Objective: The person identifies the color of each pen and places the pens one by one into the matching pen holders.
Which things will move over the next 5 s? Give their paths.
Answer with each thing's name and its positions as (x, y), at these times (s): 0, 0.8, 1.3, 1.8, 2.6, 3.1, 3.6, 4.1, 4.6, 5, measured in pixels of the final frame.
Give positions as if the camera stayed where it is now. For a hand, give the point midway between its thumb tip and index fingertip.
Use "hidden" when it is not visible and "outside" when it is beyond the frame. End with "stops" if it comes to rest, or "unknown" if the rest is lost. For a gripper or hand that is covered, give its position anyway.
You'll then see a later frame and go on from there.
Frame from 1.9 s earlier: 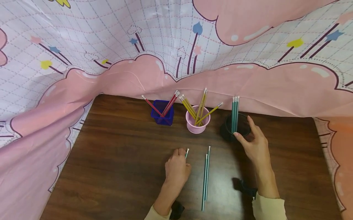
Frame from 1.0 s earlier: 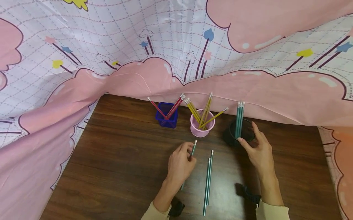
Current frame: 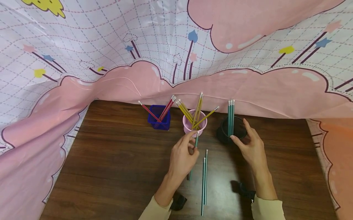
green pencil: (194, 153) (200, 141) (205, 136) (207, 130) (214, 120) (219, 114) (222, 109) (224, 112) (230, 119) (230, 119)
left hand: (198, 139) (203, 125) (207, 119) (207, 113) (214, 103) (217, 97) (221, 93) (225, 94) (231, 99) (232, 108)

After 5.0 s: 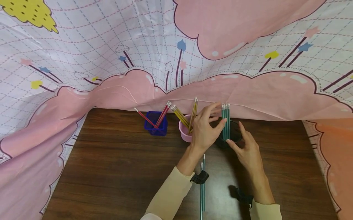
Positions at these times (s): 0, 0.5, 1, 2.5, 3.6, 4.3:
green pencil: (204, 183) (204, 183) (204, 183) (204, 183) (216, 185) (225, 175)
left hand: (225, 111) (225, 123) (226, 127) (228, 130) stops
right hand: (235, 131) (241, 139) (238, 145) (209, 169) (220, 170) (232, 163)

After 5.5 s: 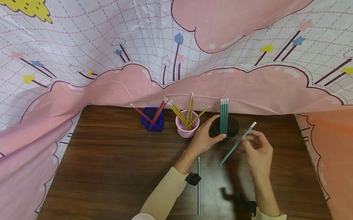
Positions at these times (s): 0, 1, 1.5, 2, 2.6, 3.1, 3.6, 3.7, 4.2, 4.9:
green pencil: (237, 145) (250, 119) (245, 115) (232, 115) stops
green pencil: (199, 186) (199, 186) (199, 186) (199, 186) (199, 186) (199, 186) (199, 186) (199, 186) (199, 186) (215, 177)
right hand: (245, 134) (258, 110) (253, 108) (253, 117) (239, 140) (225, 154) (215, 166) (214, 167) (205, 172) (218, 165)

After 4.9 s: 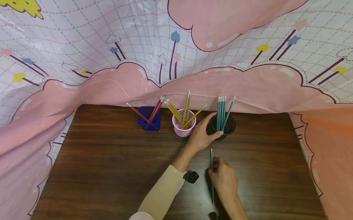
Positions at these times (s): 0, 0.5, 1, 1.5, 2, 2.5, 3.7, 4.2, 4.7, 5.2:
green pencil: (212, 176) (215, 173) (220, 168) (227, 156) (229, 145) (233, 126) (235, 107) (234, 120) stops
right hand: (214, 164) (219, 160) (225, 155) (233, 145) (236, 134) (240, 117) (243, 99) (237, 99) (237, 103) (239, 112)

